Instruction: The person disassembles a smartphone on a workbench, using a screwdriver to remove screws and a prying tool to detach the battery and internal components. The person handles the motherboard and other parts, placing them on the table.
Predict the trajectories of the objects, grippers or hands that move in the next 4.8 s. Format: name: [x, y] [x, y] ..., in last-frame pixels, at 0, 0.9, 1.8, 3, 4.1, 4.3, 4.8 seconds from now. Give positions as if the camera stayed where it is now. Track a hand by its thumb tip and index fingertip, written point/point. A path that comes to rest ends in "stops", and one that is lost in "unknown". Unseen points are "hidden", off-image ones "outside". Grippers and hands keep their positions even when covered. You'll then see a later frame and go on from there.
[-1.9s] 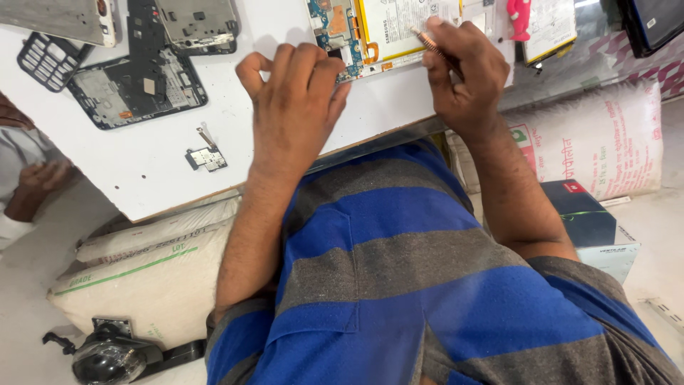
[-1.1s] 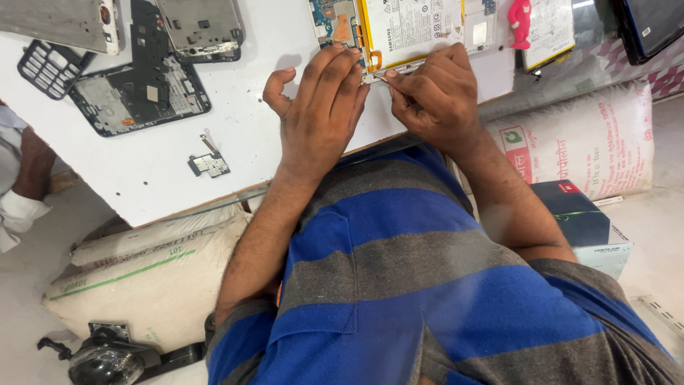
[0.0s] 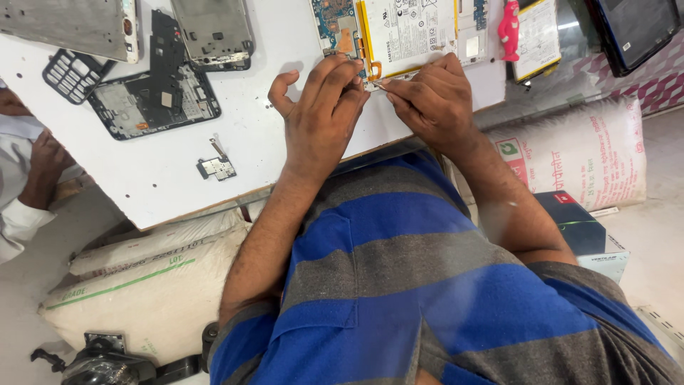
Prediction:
copper-colored precision screwdriver: [391, 93] [382, 88] [376, 88] [440, 84] [442, 38] stops
white Samsung battery with yellow edges: [409, 32] [409, 32] [409, 32] [409, 32] [388, 26] [384, 25] [376, 40]
left hand: [368, 92]/[357, 96] [371, 90]/[360, 90] [366, 88]/[354, 90] [350, 90]/[344, 87] [336, 85]/[328, 88] [335, 84]/[327, 78] [328, 79]/[314, 60]
right hand: [388, 93]/[387, 85] [381, 91]/[386, 88] [379, 93]/[379, 83] [428, 71]/[428, 58] [444, 53]/[448, 27] [441, 53]/[444, 28] [441, 57]/[443, 32]

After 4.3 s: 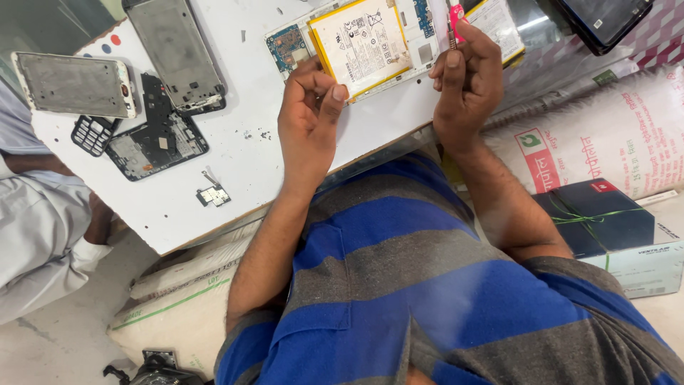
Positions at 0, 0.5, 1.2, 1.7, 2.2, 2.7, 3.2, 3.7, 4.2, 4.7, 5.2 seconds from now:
copper-colored precision screwdriver: [452, 38] [453, 41] [452, 68] [407, 90] [516, 6] [479, 35] [459, 47] [482, 55] [532, 94] [377, 112] [363, 114]
white Samsung battery with yellow edges: [361, 46] [365, 53] [265, 97] [365, 134] [447, 21] [414, 45] [401, 56] [417, 57] [434, 95] stops
left hand: [337, 88]/[331, 81] [333, 82]/[321, 62] [233, 146]/[216, 132] [324, 165]/[320, 144] [344, 181]/[342, 176] [350, 177]/[346, 175] [348, 174]/[345, 174] [349, 164]/[347, 162] [356, 171]/[353, 166] [299, 132]/[286, 119] [308, 124]/[299, 111]
right hand: [454, 56]/[460, 29] [456, 59]/[461, 32] [457, 65]/[439, 57] [393, 98]/[392, 78] outside [456, 41]/[465, 29] [436, 52]/[442, 49] [466, 54]/[469, 51] [485, 94]/[529, 75] [378, 130]/[366, 87] [345, 114]/[347, 89]

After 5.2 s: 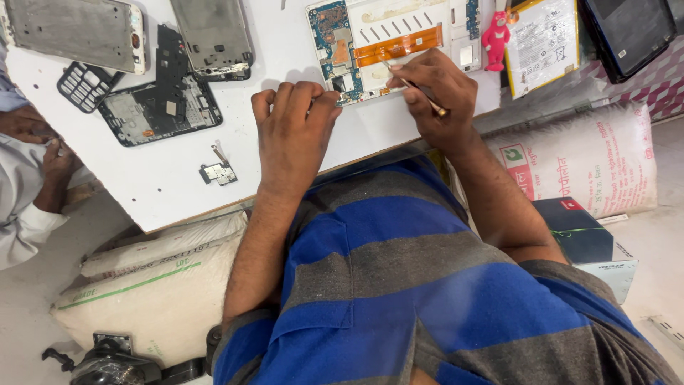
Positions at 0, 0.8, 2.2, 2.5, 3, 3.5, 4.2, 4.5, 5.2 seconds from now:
copper-colored precision screwdriver: [419, 92] [413, 78] [407, 113] [405, 110] [373, 102] [373, 101] [368, 101] stops
left hand: [340, 113]/[334, 97] [340, 108]/[333, 91] [336, 106]/[328, 96] [337, 105]/[329, 96] [339, 104]/[329, 88] [338, 103]/[328, 82] [342, 100]/[326, 88] [341, 101]/[328, 88] [345, 101]/[336, 84]
right hand: [402, 91]/[397, 67] [391, 84]/[394, 54] [391, 109]/[395, 108] [390, 107]/[394, 108] [373, 112]/[383, 117] [373, 112]/[377, 112] [372, 113]/[376, 115] [373, 112]/[375, 112] [372, 112]/[370, 111]

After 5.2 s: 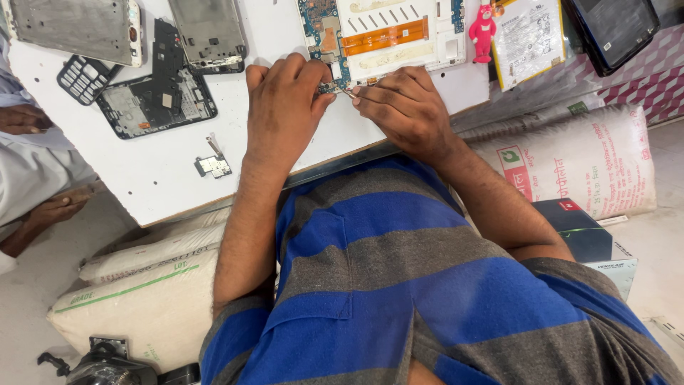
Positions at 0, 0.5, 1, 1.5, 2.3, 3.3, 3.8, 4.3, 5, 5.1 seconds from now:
copper-colored precision screwdriver: [355, 97] [354, 98] [359, 94] [368, 100] [358, 94] [357, 96] [372, 85] [366, 86] [347, 72] [345, 74]
right hand: [361, 108]/[360, 107] [363, 110]/[362, 108] [367, 104]/[365, 100] [373, 106]/[372, 104] [362, 102]/[363, 103] [368, 105]/[366, 107] [365, 83]/[362, 78] [363, 84]/[360, 81] [357, 90]/[351, 79] [356, 94]/[347, 74]

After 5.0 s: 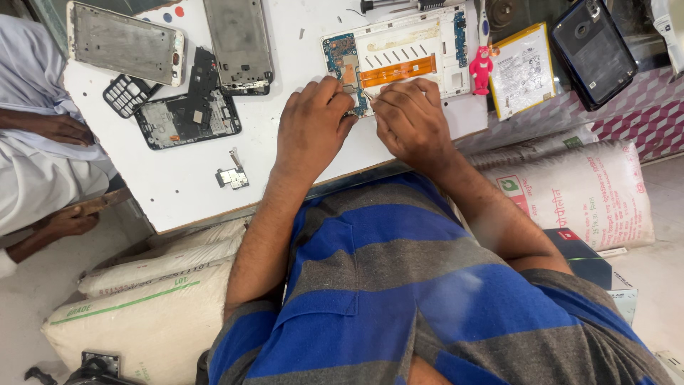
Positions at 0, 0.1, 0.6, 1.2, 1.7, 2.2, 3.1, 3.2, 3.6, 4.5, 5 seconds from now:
copper-colored precision screwdriver: [371, 97] [368, 99] [365, 96] [367, 97] [379, 101] [379, 107] [371, 94] [370, 95] [371, 94] [380, 105] [411, 102]
left hand: [356, 123]/[349, 108] [357, 122]/[349, 108] [356, 122]/[347, 108] [356, 124]/[347, 110] [366, 124]/[359, 114] [363, 122]/[360, 118] [360, 126]/[353, 116] stops
right hand: [378, 113]/[374, 103] [376, 116]/[371, 99] [374, 121]/[369, 96] [380, 123]/[371, 99] [384, 126]/[381, 102] [385, 129]/[381, 106] [385, 128]/[378, 95] [385, 130]/[377, 97] [384, 130]/[378, 97] [380, 115]/[380, 84] [405, 108]/[409, 79]

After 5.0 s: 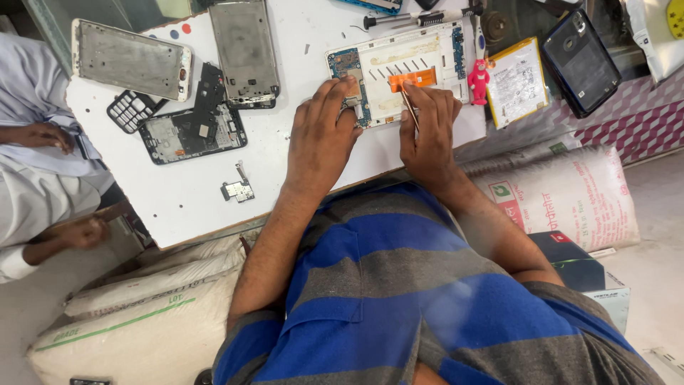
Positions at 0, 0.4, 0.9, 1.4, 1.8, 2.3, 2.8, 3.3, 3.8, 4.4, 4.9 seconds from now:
copper-colored precision screwdriver: [410, 107] [410, 114] [402, 136] [406, 143] [403, 140] [375, 142] [361, 126] [377, 114] [366, 107] [370, 94] [370, 94]
left hand: [359, 134]/[351, 121] [358, 133]/[350, 123] [354, 132]/[347, 122] [356, 140]/[350, 125] [353, 147]/[346, 136] [341, 155]/[330, 141] [343, 157]/[331, 148] [345, 149]/[336, 139] [361, 144]/[351, 134] [359, 135]/[350, 123] [357, 127]/[350, 113]
right hand: [405, 113]/[408, 85] [405, 116]/[402, 94] [396, 132]/[387, 122] [399, 140]/[393, 136] [395, 138]/[387, 131] [372, 142]/[363, 129] [367, 138]/[357, 122] [375, 118]/[369, 99] [367, 122]/[361, 90] [370, 113]/[368, 93] [373, 101]/[371, 89]

